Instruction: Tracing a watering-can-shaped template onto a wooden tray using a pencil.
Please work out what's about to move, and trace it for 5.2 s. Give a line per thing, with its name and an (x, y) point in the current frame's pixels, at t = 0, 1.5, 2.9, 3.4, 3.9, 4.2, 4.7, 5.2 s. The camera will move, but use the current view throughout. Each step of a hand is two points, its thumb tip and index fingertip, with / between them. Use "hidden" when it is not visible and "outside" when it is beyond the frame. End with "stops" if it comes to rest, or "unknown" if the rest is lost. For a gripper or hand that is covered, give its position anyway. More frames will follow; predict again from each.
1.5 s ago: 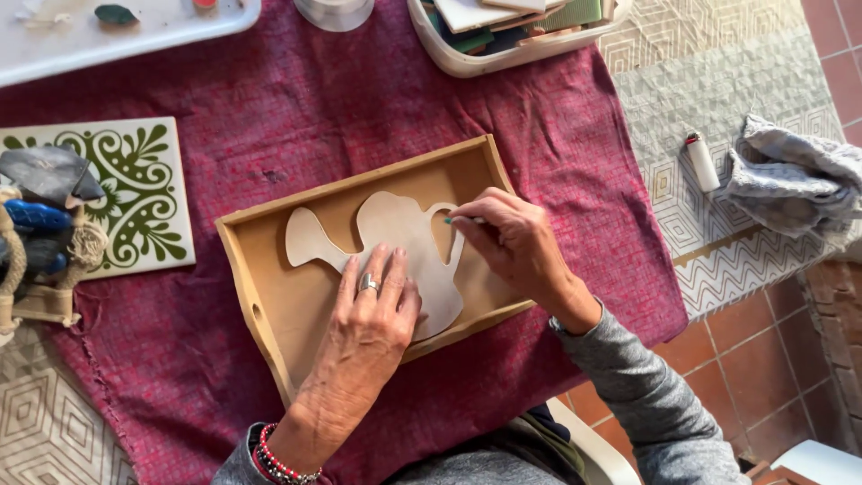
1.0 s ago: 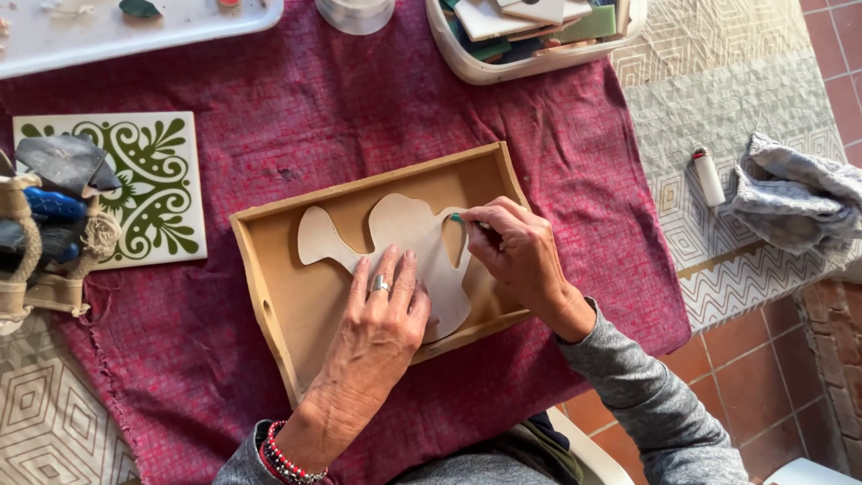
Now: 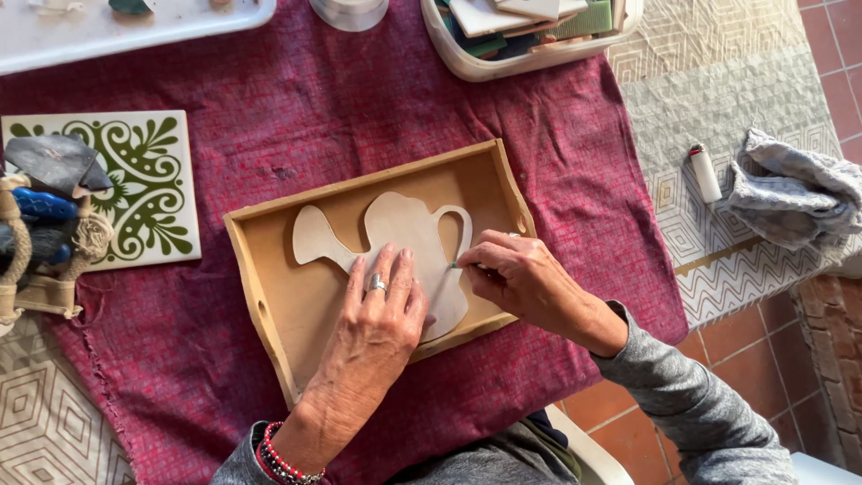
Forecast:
short green pencil: (459, 264) (456, 211) (465, 212) (444, 216) (455, 262) (540, 182) (507, 217) (521, 211)
left hand: (425, 318)/(410, 274) (404, 312)/(409, 286) (400, 309)/(407, 282) (401, 311)/(408, 280) (396, 310)/(407, 278) (422, 334)/(411, 275) (316, 281)/(330, 226) (303, 266)/(339, 219)
right hand: (471, 280)/(463, 265) (459, 216)/(456, 211) (468, 217)/(471, 217) (451, 221)/(447, 217) (459, 264)/(460, 261) (520, 221)/(507, 196) (478, 282)/(474, 223) (478, 272)/(485, 211)

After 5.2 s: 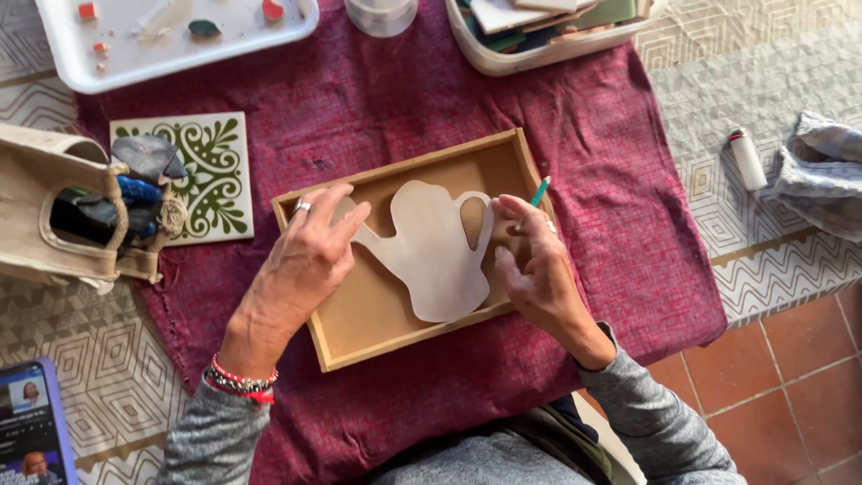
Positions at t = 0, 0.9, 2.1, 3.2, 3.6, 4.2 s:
watering-can-shaped wooden template: (428, 251) (91, 64) (429, 245) stops
short green pencil: (539, 195) (568, 130) (517, 212) (513, 216) stops
left hand: (343, 245)/(373, 202) outside (343, 206)/(339, 192) (343, 234)/(344, 202) (352, 232)/(348, 208) (351, 229)/(343, 208)
right hand: (498, 254)/(504, 195) (586, 164)/(577, 111) (487, 225)/(513, 224) (475, 235)/(505, 221) (479, 225)/(506, 221) (481, 227)/(506, 224)

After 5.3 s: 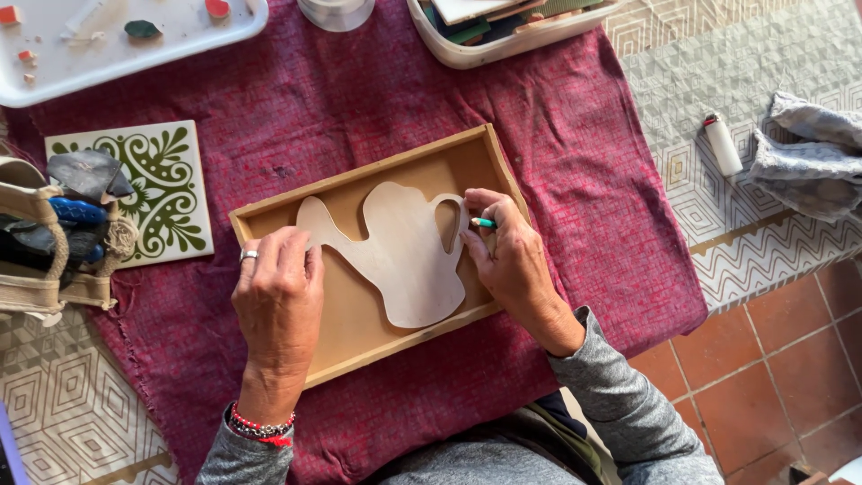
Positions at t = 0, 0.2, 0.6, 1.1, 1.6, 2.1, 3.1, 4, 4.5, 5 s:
watering-can-shaped wooden template: (401, 255) (400, 255) (394, 258) (392, 257) (389, 260) (390, 259) (404, 255) (388, 265) (401, 259) (401, 253)
short green pencil: (485, 222) (482, 222) (481, 222) (478, 222) (481, 222) (482, 221) (487, 221) (328, 234) (421, 132) (463, 174)
left hand: (313, 249)/(309, 234) (312, 251)/(305, 235) (309, 255)/(289, 232) (305, 258)/(290, 234) (276, 257)/(270, 227) (284, 262)/(278, 219) (417, 310)/(405, 265) (426, 302)/(408, 255) (423, 302)/(424, 258) (421, 303)/(429, 258)
right hand: (458, 233)/(481, 231) (454, 236)/(479, 228) (447, 236)/(474, 229) (442, 234)/(473, 229) (440, 238)/(468, 225) (446, 235)/(474, 232) (452, 235)/(478, 226) (332, 227)/(324, 226) (441, 166)/(429, 151) (474, 249)/(452, 185)

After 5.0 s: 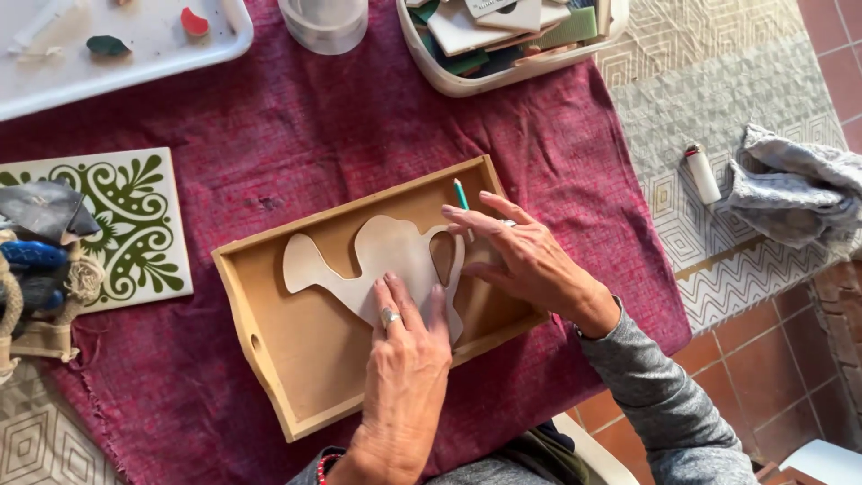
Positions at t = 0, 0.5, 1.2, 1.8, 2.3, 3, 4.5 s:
short green pencil: (462, 198) (462, 197) (460, 195) (454, 183) (456, 182) (458, 181) (355, 233)
left hand: (416, 331)/(424, 284) (424, 331)/(428, 287) (429, 334)/(428, 285) (428, 332)/(432, 282) (427, 332)/(430, 284) (429, 333)/(430, 285) (421, 333)/(409, 296)
right hand: (472, 274)/(453, 211) (470, 274)/(452, 211) (456, 260)/(450, 203) (448, 236)/(448, 199) (450, 239)/(449, 197) (452, 239)/(453, 198) (397, 249)/(359, 233)

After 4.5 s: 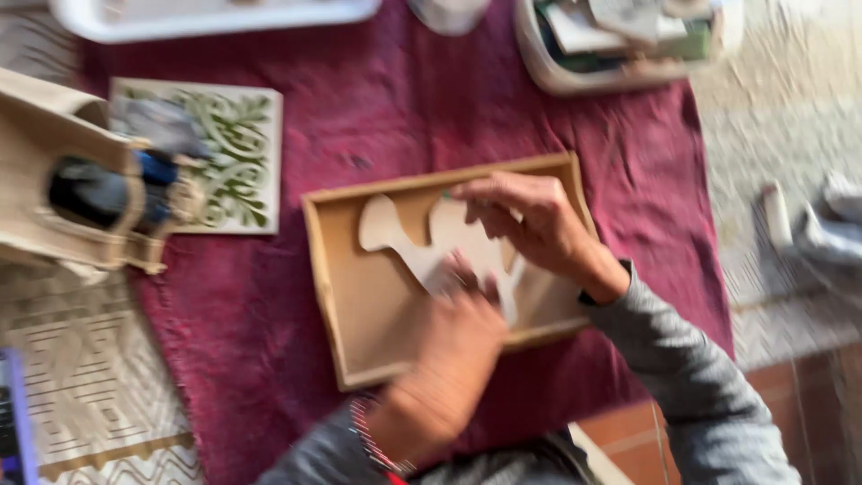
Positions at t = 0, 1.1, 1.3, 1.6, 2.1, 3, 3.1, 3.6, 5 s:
short green pencil: (450, 194) (528, 233) (526, 236) (527, 237) (528, 235) (530, 234) (530, 226) (425, 228) hidden
left hand: (478, 306)/(473, 269) (442, 325)/(458, 285) (444, 326)/(456, 286) (444, 327)/(457, 286) (446, 325)/(456, 285) (452, 325)/(452, 288) (434, 332)/(445, 286) (460, 326)/(459, 280) (457, 327)/(460, 278)
right hand: (484, 218)/(456, 194) (536, 268)/(526, 261) (539, 270)/(524, 262) (539, 268)/(525, 263) (543, 268)/(525, 259) (544, 269)/(526, 257) (543, 262)/(526, 236) (431, 226)/(429, 220) (434, 239)/(438, 229)

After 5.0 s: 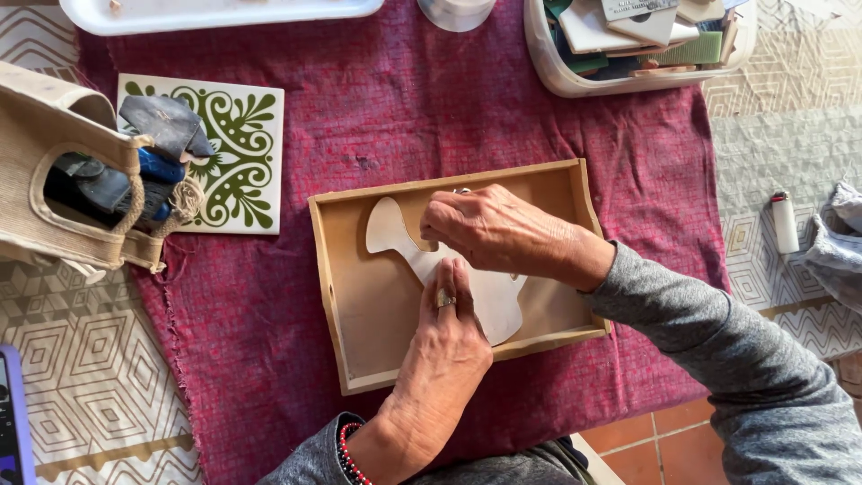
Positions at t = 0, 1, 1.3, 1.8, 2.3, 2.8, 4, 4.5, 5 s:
short green pencil: hidden (482, 193) (497, 198) (493, 198) (512, 205) (516, 219) (558, 242) (548, 276) (536, 304)
right hand: (437, 241)/(441, 230) (493, 190)/(492, 183) (507, 190)/(507, 192) (503, 189)/(504, 191) (523, 197)/(521, 195) (520, 215)/(528, 213) (568, 240)/(567, 241) (563, 284)/(559, 278) (548, 307)/(546, 307)

